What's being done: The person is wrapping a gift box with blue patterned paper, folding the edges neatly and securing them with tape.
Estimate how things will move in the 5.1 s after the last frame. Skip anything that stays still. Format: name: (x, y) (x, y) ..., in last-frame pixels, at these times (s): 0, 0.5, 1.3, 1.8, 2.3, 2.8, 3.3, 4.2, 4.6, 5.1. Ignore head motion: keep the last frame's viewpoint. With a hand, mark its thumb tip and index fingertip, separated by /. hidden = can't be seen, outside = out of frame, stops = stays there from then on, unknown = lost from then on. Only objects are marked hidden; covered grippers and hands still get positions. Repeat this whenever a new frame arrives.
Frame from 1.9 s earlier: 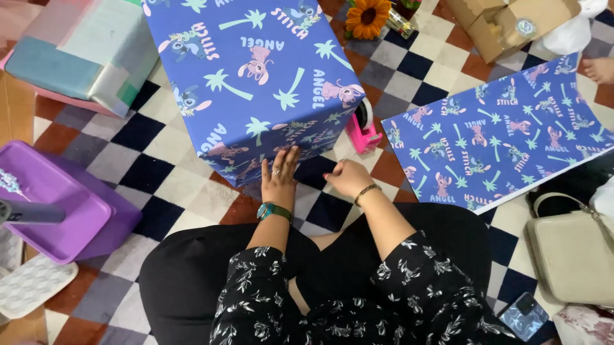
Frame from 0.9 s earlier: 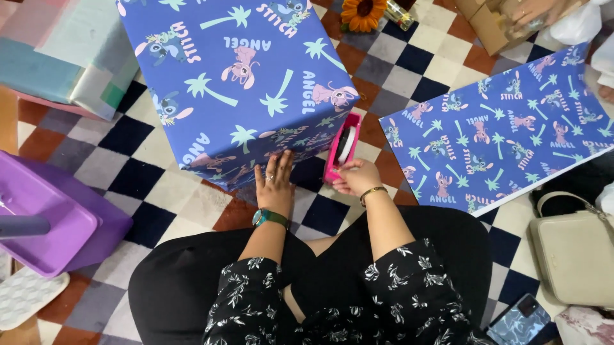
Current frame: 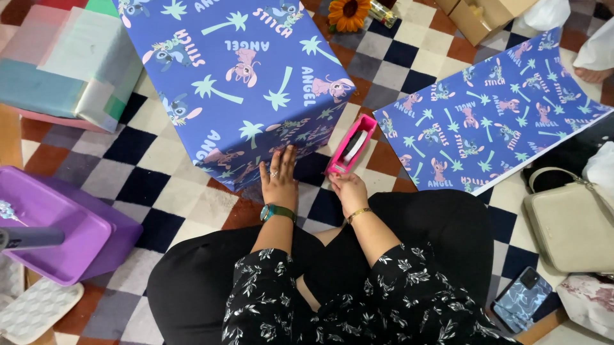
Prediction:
left hand: (294, 180)/(292, 149) (295, 182)/(294, 150) (291, 182)/(294, 153) (291, 183)/(290, 157) (287, 183)/(290, 159) (280, 180)/(292, 160) stops
right hand: (333, 176)/(336, 176) (335, 179)/(336, 183) (321, 173)/(320, 152) (315, 166)/(318, 161) (307, 158)/(306, 154) (304, 156)/(306, 154) (297, 149)/(298, 147) (300, 150)/(299, 148) (298, 146)/(296, 145) (295, 146)/(294, 146)

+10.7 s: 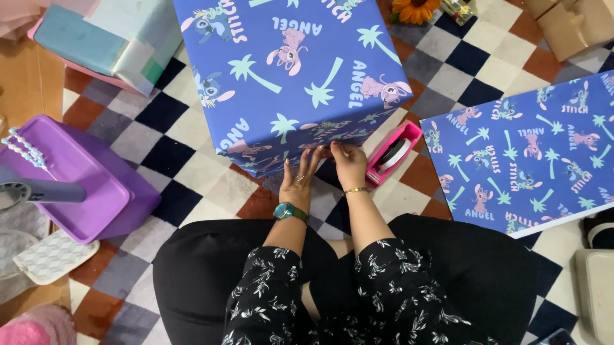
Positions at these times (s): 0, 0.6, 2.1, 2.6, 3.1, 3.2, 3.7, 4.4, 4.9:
left hand: (299, 179)/(315, 154) (305, 175)/(324, 154) (360, 189)/(367, 170) (372, 182)/(382, 168) (376, 183)/(387, 174) (385, 200)/(388, 174) (325, 203)/(311, 181) (289, 184)/(280, 178) (290, 186)/(279, 172)
right hand: (332, 140)/(333, 150) (335, 154)/(326, 165) (374, 181)/(375, 180) (371, 186)/(372, 189) (366, 200)/(359, 204) (361, 202)/(360, 205) (325, 210)/(320, 205) (300, 189)/(300, 187) (293, 166)/(293, 166)

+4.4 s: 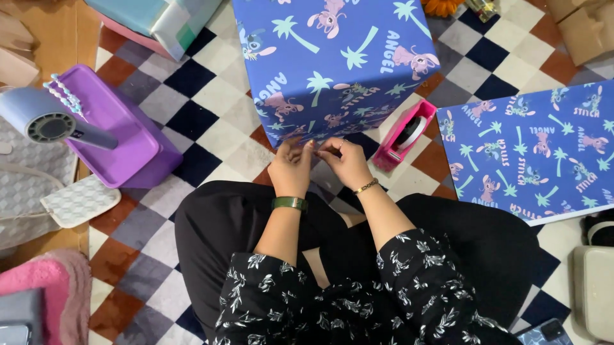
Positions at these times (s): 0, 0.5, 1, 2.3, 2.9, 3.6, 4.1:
left hand: (310, 145)/(301, 140) (309, 149)/(299, 136) (299, 137)/(299, 131) (302, 132)/(303, 131) (304, 129)/(303, 129) (301, 124)/(246, 119) (302, 127)/(252, 117)
right hand: (318, 153)/(318, 151) (312, 133)/(313, 131) (312, 129)/(313, 129) (314, 130)/(317, 130) (312, 128)/(316, 129) (311, 129)/(320, 130) (315, 133)/(324, 138)

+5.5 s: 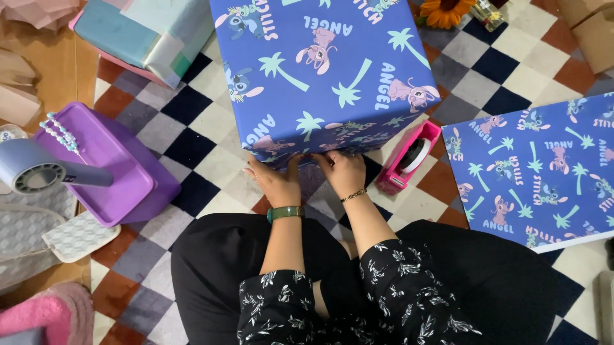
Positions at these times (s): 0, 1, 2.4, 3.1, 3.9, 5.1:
gift box wrapped in blue patterned paper: (321, 71) (321, 71) (321, 71) (321, 71) (321, 60) (300, 68)
left hand: (300, 155)/(251, 147) (308, 157)/(245, 148) (299, 160)/(251, 145) (302, 156)/(256, 145) (277, 114)/(249, 113) (265, 176)/(231, 150)
right hand: (313, 156)/(328, 164) (310, 157)/(324, 164) (305, 159)/(320, 165) (307, 153)/(320, 167) (404, 91)/(423, 89) (346, 163)/(373, 133)

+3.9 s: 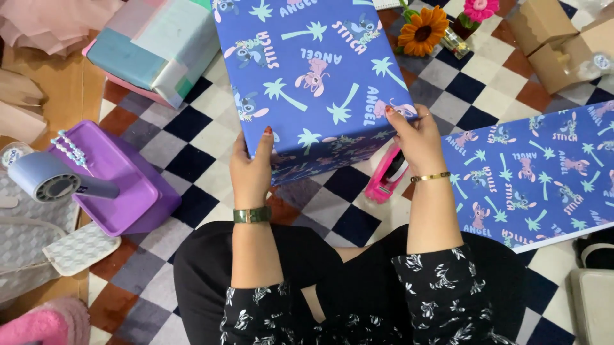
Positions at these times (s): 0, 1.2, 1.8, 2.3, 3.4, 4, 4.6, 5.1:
gift box wrapped in blue patterned paper: (312, 84) (294, 91) (305, 121) (305, 128) (282, 85) (278, 92) (313, 112) (313, 112)
left hand: (276, 128)/(250, 129) (264, 185)/(233, 162) (224, 222)/(214, 183) (189, 248)/(151, 235) (134, 105)/(171, 93) (281, 181)/(227, 159) (322, 177)/(278, 123) (347, 186)/(282, 146)
right hand: (383, 109)/(399, 108) (335, 173)/(359, 146) (377, 199)/(375, 164) (471, 144)/(410, 112) (339, 204)/(362, 160) (421, 80)/(408, 73) (387, 208)/(384, 174) (414, 195)/(398, 172)

